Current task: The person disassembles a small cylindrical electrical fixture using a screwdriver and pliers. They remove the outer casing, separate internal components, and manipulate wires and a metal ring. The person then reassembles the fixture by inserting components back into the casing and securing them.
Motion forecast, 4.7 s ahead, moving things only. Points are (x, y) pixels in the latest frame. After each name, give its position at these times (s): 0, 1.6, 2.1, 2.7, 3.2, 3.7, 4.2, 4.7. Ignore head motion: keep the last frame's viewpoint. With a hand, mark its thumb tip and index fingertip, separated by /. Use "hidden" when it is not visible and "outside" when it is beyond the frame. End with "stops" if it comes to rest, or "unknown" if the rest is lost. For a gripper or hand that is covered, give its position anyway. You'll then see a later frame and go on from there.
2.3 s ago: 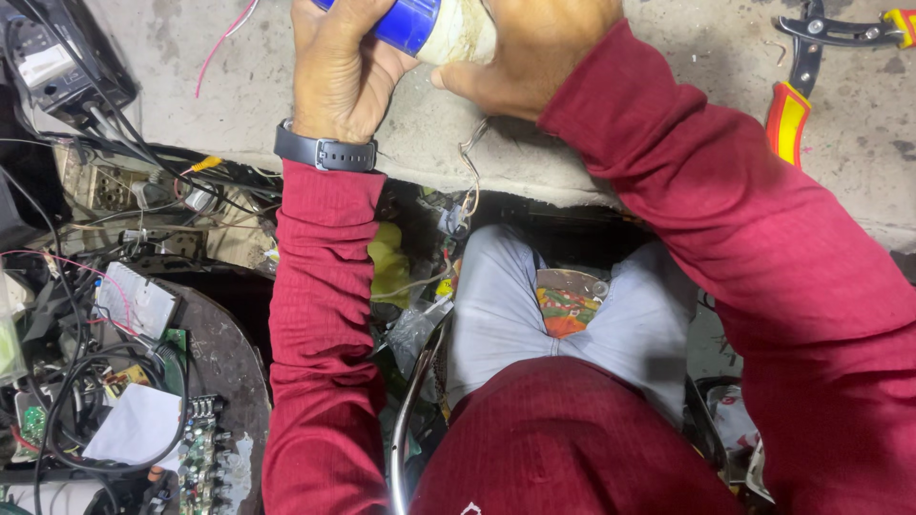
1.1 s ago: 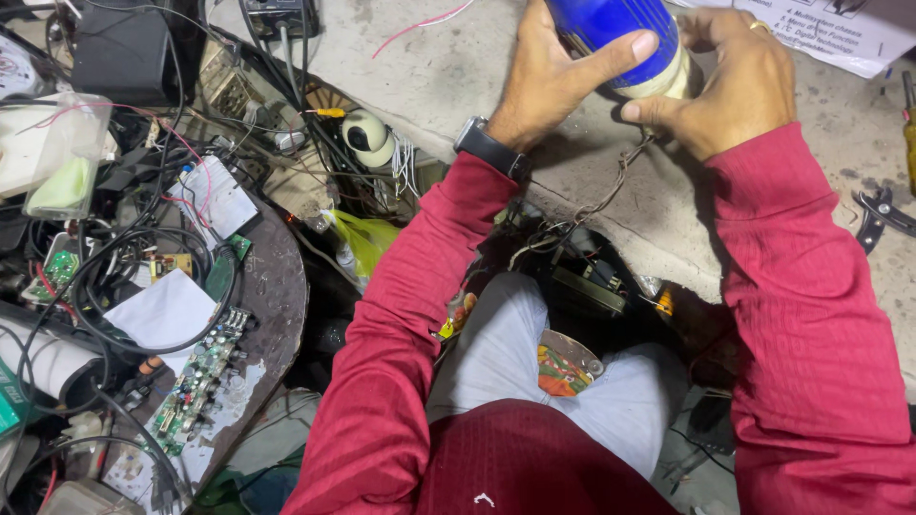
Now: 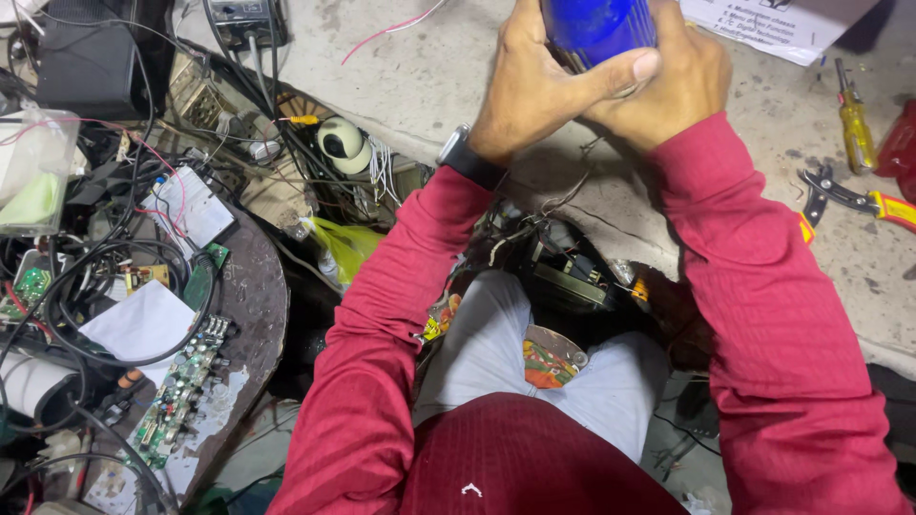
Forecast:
blue and cream hand blender: (598, 29) (454, 76) (473, 89) (477, 81) (480, 39) outside outside outside
left hand: (641, 67)/outside (422, 96)/(424, 59) (418, 98)/(420, 67) (425, 94)/(428, 62) (441, 80)/(444, 35) (516, 59)/outside (493, 86)/outside (504, 86)/outside
right hand: (579, 85)/outside (715, 103)/(713, 111) (631, 183)/(635, 195) (663, 177)/(648, 196) (540, 224)/(553, 220) (467, 69)/outside (489, 71)/(538, 27) (488, 74)/(539, 38)

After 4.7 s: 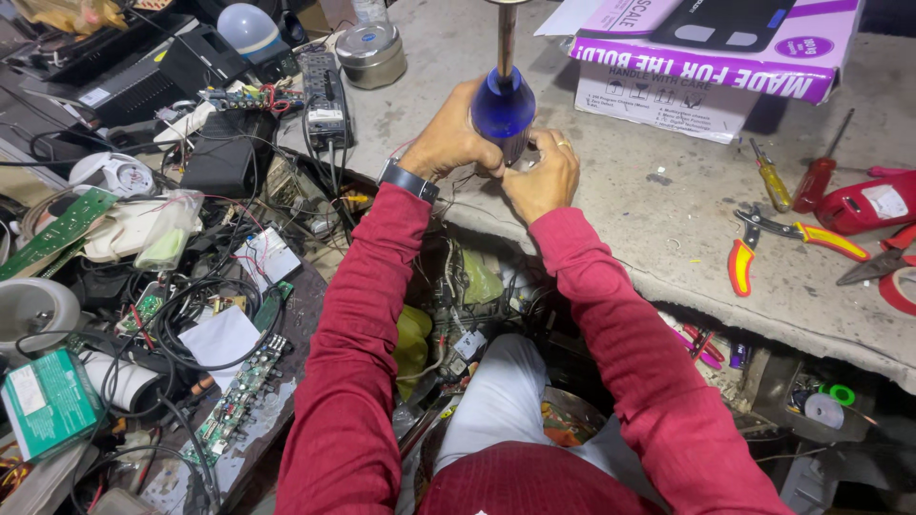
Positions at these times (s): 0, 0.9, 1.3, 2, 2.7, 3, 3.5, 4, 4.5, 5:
blue and cream hand blender: (502, 109) (515, 102) (518, 101) (518, 96) (518, 99) (520, 101) (495, 126) (527, 177) (519, 174) (519, 176)
left hand: (497, 162)/(519, 102) (506, 161)/(526, 108) (510, 162)/(530, 107) (513, 159)/(534, 104) (511, 161)/(532, 105) (512, 161)/(533, 106) (487, 163)/(496, 115) (480, 198)/(487, 177) (468, 198)/(483, 167) (469, 198)/(480, 170)
right hand: (489, 160)/(522, 136) (482, 162)/(533, 128) (483, 161)/(536, 126) (491, 161)/(541, 120) (486, 163)/(551, 122) (484, 164)/(558, 113) (570, 186)/(604, 158) (673, 235)/(680, 224) (641, 243)/(661, 233) (644, 246)/(660, 235)

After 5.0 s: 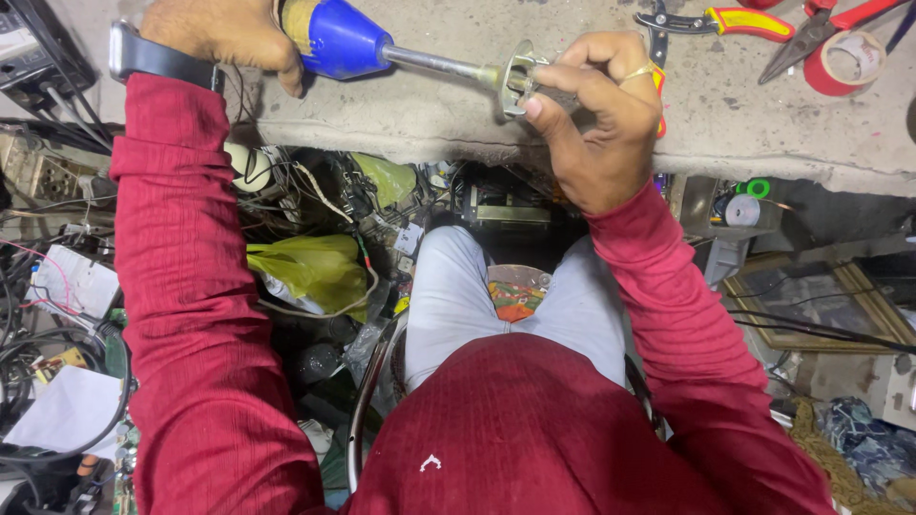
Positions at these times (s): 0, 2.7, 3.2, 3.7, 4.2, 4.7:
blue and cream hand blender: (338, 39) hidden (339, 76) (329, 6) (402, 4) (442, 20)
right hand: (523, 99)/(540, 76) (586, 65)/(603, 33) (591, 49)/(604, 36) (568, 64)/(583, 40) (554, 64)/(572, 43) (418, 64)/outside

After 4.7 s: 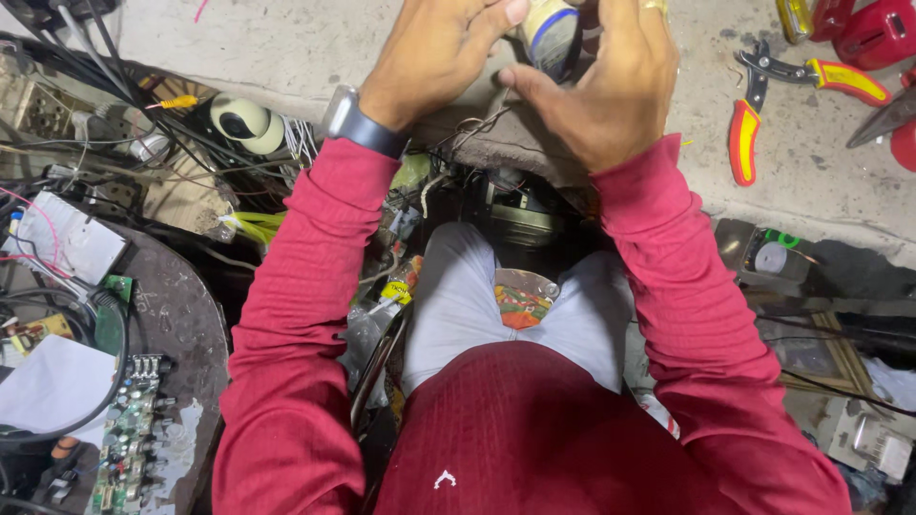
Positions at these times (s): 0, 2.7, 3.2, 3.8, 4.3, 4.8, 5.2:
blue and cream hand blender: (545, 26) (523, 21) (515, 32) (501, 20) (523, 19) (521, 12) (523, 11)
left hand: (512, 6)/(508, 17) (522, 92)/outside (504, 98)/outside (499, 93)/outside (556, 91)/outside (533, 92)/outside (528, 69)/outside
right hand: (512, 68)/(582, 5) (553, 60)/(550, 48) (566, 77)/(557, 56) (536, 85)/(526, 74) (502, 106)/(558, 23) (509, 82)/(585, 31) (526, 76)/(590, 53)

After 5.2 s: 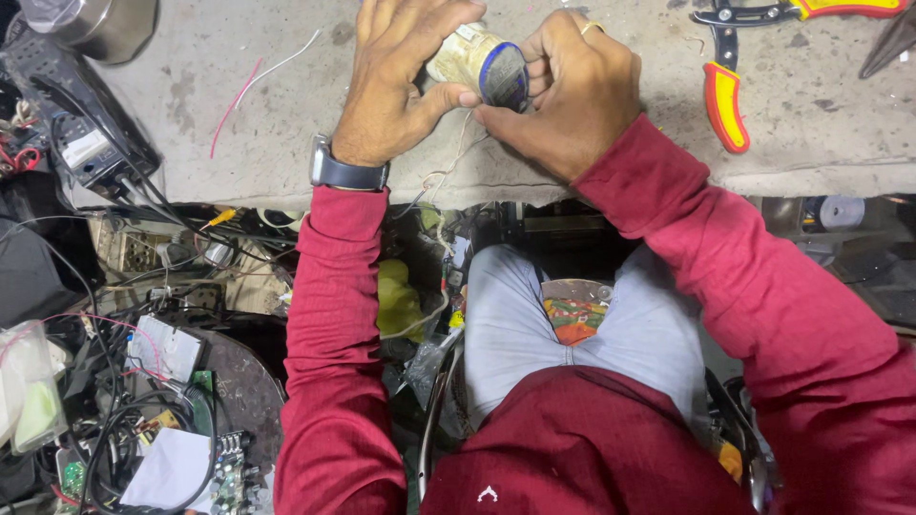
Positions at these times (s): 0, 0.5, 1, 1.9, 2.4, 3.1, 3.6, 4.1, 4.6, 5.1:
yellow-handled screwdriver: hidden hidden hidden hidden hidden (502, 89) (504, 86) (503, 87) (505, 90) (523, 92)
left hand: (484, 105)/(472, 12) (481, 98)/(473, 11) (486, 101)/(477, 16) (482, 102)/(465, 22) (501, 115)/(480, 13) (505, 110)/(474, 31) (506, 110)/(486, 44) (504, 114)/(477, 51) (503, 120)/(477, 39) (502, 152)/(473, 33)
right hand: (486, 111)/(537, 72) (496, 72)/(514, 39) (495, 59)/(498, 48) (496, 57)/(500, 56) unknown

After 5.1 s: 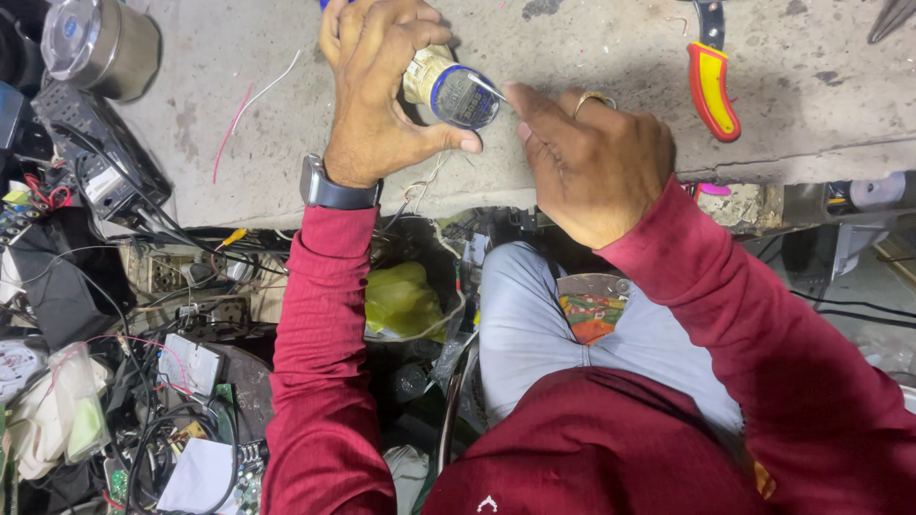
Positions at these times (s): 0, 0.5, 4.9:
blue and cream hand blender: (429, 77) (423, 51) (477, 124)
yellow-handled screwdriver: (497, 93) (559, 85) (528, 140)
left hand: (486, 155)/(443, 36) (462, 126)/outside unknown
right hand: (527, 133)/(512, 89) (553, 102)/(563, 71) (486, 195)/(526, 108)

